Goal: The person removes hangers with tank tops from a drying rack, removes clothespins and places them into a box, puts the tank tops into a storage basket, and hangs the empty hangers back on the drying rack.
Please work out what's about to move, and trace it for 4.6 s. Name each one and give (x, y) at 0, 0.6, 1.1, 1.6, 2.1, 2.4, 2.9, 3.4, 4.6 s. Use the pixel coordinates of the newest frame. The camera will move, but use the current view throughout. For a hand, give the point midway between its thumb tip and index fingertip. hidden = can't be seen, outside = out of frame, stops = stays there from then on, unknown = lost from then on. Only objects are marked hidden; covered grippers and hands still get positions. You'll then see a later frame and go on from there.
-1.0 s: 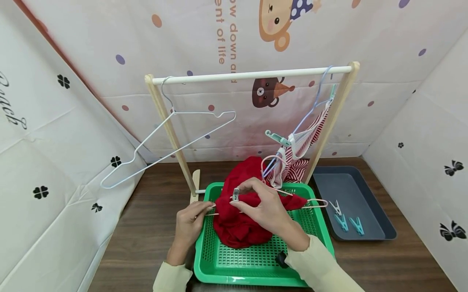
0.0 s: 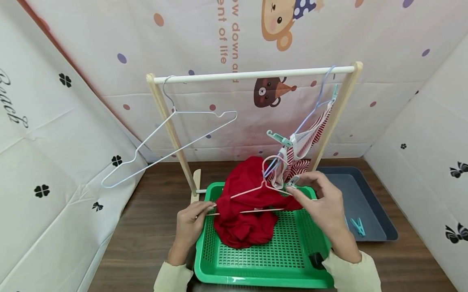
white clothespin: (294, 182) (329, 173) (345, 175) (350, 185) (351, 197) (350, 201) (350, 206) (349, 206) hidden
right hand: (296, 187) (333, 177) (349, 177) (355, 187) (356, 199) (357, 205) (358, 208) (358, 208) (349, 187)

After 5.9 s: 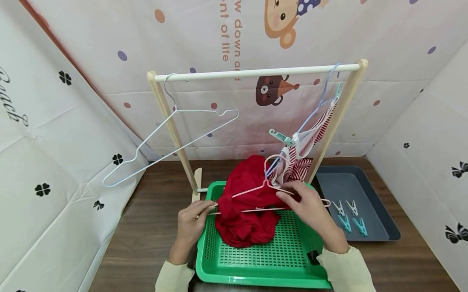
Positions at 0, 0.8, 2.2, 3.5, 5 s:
left hand: (215, 207) (216, 207) (214, 206) (194, 207) (196, 200)

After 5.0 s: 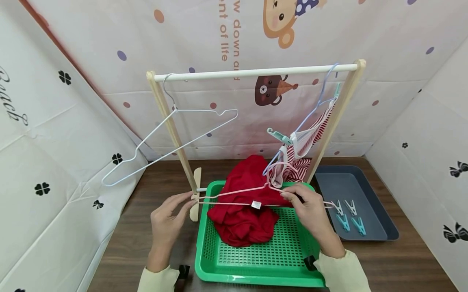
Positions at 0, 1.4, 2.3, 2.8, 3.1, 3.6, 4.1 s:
pink wire hanger: (267, 194) (258, 202) (244, 200) (227, 198) (213, 194) (195, 186) (201, 182)
left hand: (195, 199) (212, 211) (199, 209) (183, 213) (170, 216) (153, 218) (164, 216)
right hand: (285, 197) (274, 202) (305, 197) (311, 195) (309, 196) (306, 197) (301, 193)

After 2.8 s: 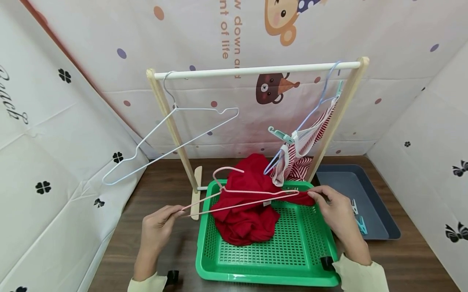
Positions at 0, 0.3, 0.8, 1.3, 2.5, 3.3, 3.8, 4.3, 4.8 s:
pink wire hanger: (228, 197) (214, 193) (196, 185) (202, 181) (210, 175) (212, 176) stops
left hand: (183, 212) (171, 215) (153, 216) (165, 215) (180, 213) (183, 213) stops
right hand: (312, 194) (310, 195) (307, 196) (302, 192) (258, 186) (260, 184) (252, 184) (258, 177) (252, 199)

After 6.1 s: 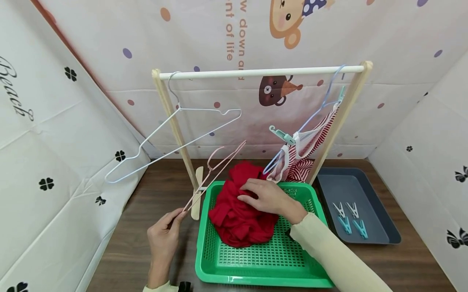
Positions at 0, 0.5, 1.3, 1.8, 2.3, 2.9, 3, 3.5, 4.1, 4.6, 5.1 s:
red tank top: (243, 206) (243, 207) (243, 207) (243, 209) (242, 209) (243, 210) (243, 210) (242, 208) (254, 222) (258, 225) (259, 227)
right hand: (241, 195) (246, 182) (243, 188) (245, 182) (244, 184) (244, 184) (246, 181) (249, 187) (282, 221) (287, 212) (277, 216)

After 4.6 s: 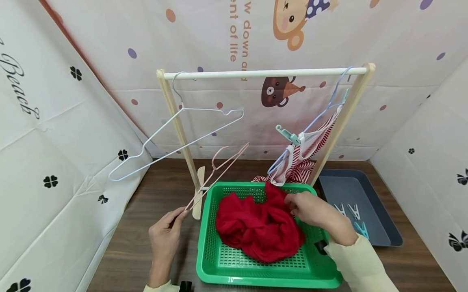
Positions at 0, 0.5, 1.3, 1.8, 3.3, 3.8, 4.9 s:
pink wire hanger: (217, 175) (217, 175) (218, 175) (218, 174) (212, 139) (211, 125) (216, 130)
left hand: (186, 212) (185, 212) (186, 212) (186, 211) (173, 178) (172, 160) (171, 159)
right hand: (289, 212) (279, 217) (320, 209) stops

